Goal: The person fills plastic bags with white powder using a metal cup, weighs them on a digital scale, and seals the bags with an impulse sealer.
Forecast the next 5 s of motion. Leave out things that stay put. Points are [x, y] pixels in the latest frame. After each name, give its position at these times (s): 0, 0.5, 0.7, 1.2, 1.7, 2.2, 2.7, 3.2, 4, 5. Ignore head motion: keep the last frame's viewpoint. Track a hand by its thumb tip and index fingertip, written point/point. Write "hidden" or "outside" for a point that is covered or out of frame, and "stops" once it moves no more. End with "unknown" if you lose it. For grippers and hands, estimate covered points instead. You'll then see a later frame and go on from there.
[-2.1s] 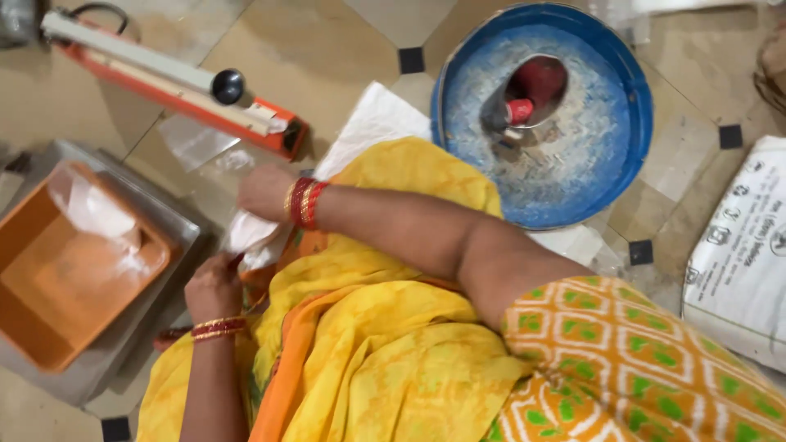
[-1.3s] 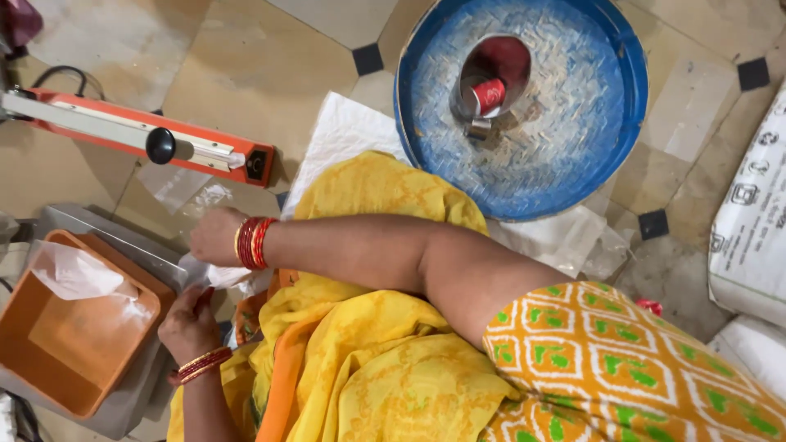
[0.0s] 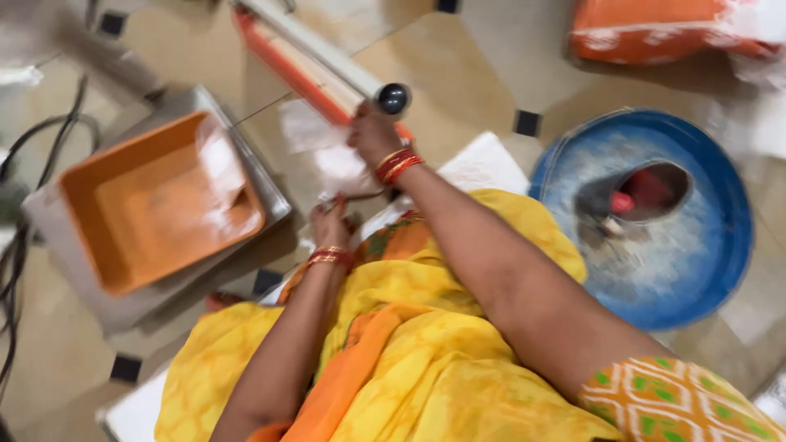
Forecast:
full plastic bag of white powder: [345, 168] [344, 160] [343, 155] [344, 153] [341, 153] [343, 147] [349, 152] [349, 145] [352, 220] [347, 215]
orange impulse sealer with grey lever: [319, 68] [319, 68] [319, 68] [345, 109] [344, 110] [341, 105] [334, 106] [346, 105] stops
left hand: [341, 193]/[330, 201] [327, 168]/[332, 164] [332, 166]/[327, 161] [339, 165]/[331, 164] [317, 159]/[326, 162] [317, 156]/[326, 150] [340, 156]/[337, 158] [340, 157]/[337, 160] [338, 233]/[338, 222] [338, 222]/[336, 208]
right hand: [350, 139]/[354, 133] [370, 126]/[373, 130] [385, 120]/[392, 121] [385, 109]/[396, 94] [384, 101]/[404, 100] [386, 93]/[404, 110] [397, 85]/[407, 98] [400, 163]/[391, 179] [344, 206]/[344, 197] [347, 217]/[346, 202]

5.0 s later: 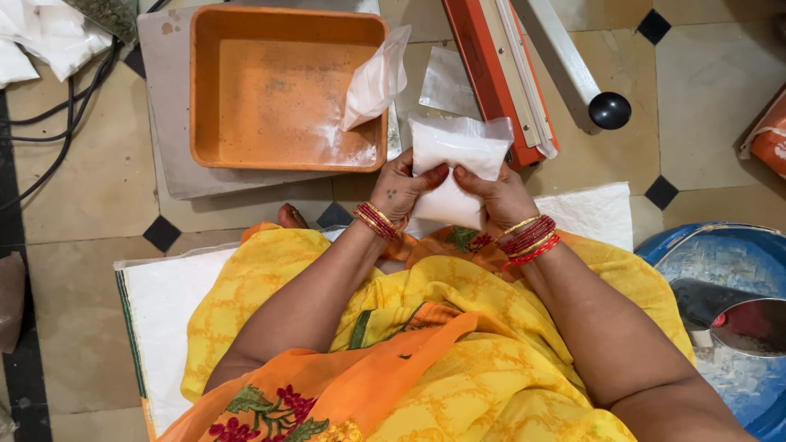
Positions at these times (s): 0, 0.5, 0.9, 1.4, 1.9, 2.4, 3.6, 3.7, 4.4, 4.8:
full plastic bag of white powder: [456, 168] [457, 178] [342, 249] hidden hidden hidden hidden hidden hidden hidden
steel scoop cup with handle: [737, 319] [737, 319] [737, 319] [737, 319] [737, 319] [713, 311] [385, 372] [377, 363] [365, 266] [356, 257]
small red cup: [720, 320] [720, 320] [720, 320] [720, 320] [720, 320] [715, 303] [381, 317] [379, 301] [371, 292] [366, 287]
left hand: [444, 170]/[444, 154] [450, 184]/[443, 157] [330, 233]/[337, 217] [187, 152]/[139, 109] [192, 270]/[201, 268] [182, 269]/[196, 248] [327, 218]/[363, 201] [328, 216]/[357, 200] [316, 201]/[339, 186] [312, 195]/[343, 180]
right hand: [460, 171]/[460, 155] [468, 161]/[452, 156] [444, 201]/[438, 206] [543, 281]/[558, 240] [690, 314]/[687, 322] [645, 290]/[638, 288] [435, 297]/[448, 272] [409, 302]/[421, 267] [386, 275]/[373, 257] [390, 278]/[372, 265]

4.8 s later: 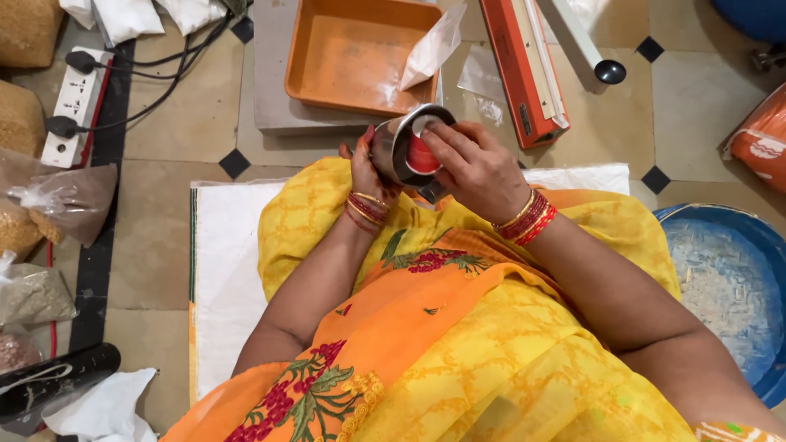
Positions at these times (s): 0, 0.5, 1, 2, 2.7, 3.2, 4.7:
partly filled clear bag of white powder: [432, 49] [432, 49] [432, 49] [428, 65] [422, 66] [439, 61] [439, 61]
steel scoop cup with handle: [411, 149] [422, 142] [434, 125] [449, 22] outside [504, 14] outside
small red cup: [424, 150] [473, 161] [482, 167] stops
left hand: [370, 129]/[396, 122] [375, 131]/[403, 123] [389, 132]/[422, 125] [389, 75]/[417, 77] [385, 76]/[416, 78] [376, 70]/[412, 68] [357, 64]/[402, 64]
right hand: [438, 166]/[431, 132] [476, 162]/[480, 163] [493, 149]/[483, 140] [449, 41]/[476, 33] [439, 36]/[446, 35] [538, 7]/[543, 4] [683, 62]/[705, 47]

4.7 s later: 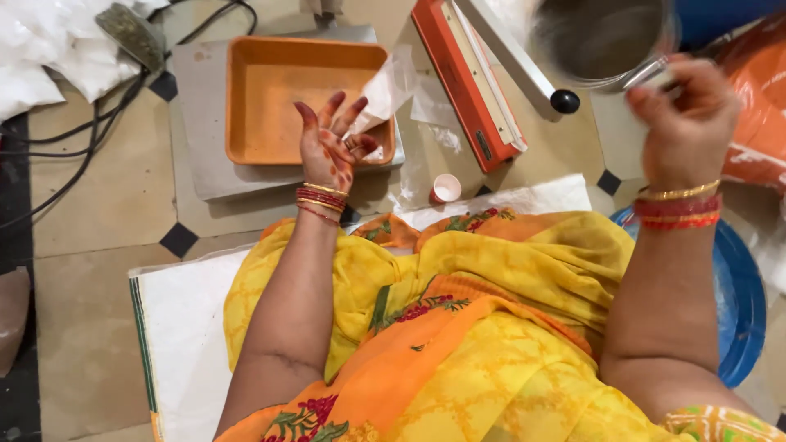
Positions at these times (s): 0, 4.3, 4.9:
steel scoop cup with handle: [604, 37] hidden [653, 294]
left hand: [294, 106]/[344, 96] [68, 303]/[25, 309] [278, 156]/[262, 124]
right hand: [632, 97]/[652, 83] [551, 208]/[551, 196] [580, 253]/[573, 249]

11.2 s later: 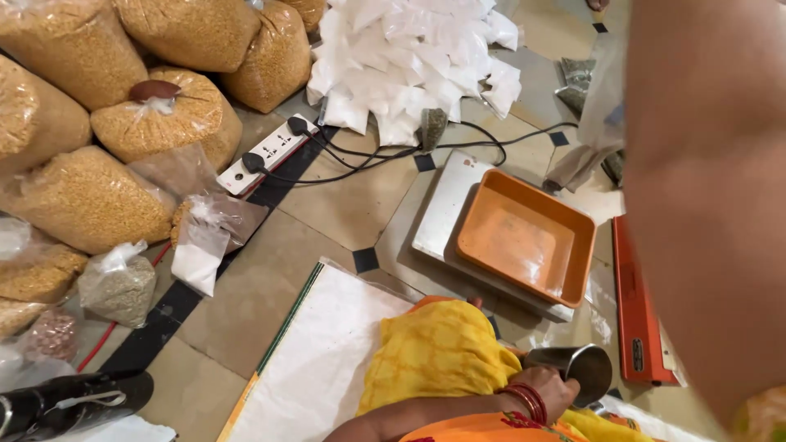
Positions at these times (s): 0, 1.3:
steel scoop cup with handle: [575, 373] [576, 343]
left hand: [560, 389]/[560, 383] [550, 362]/[554, 357]

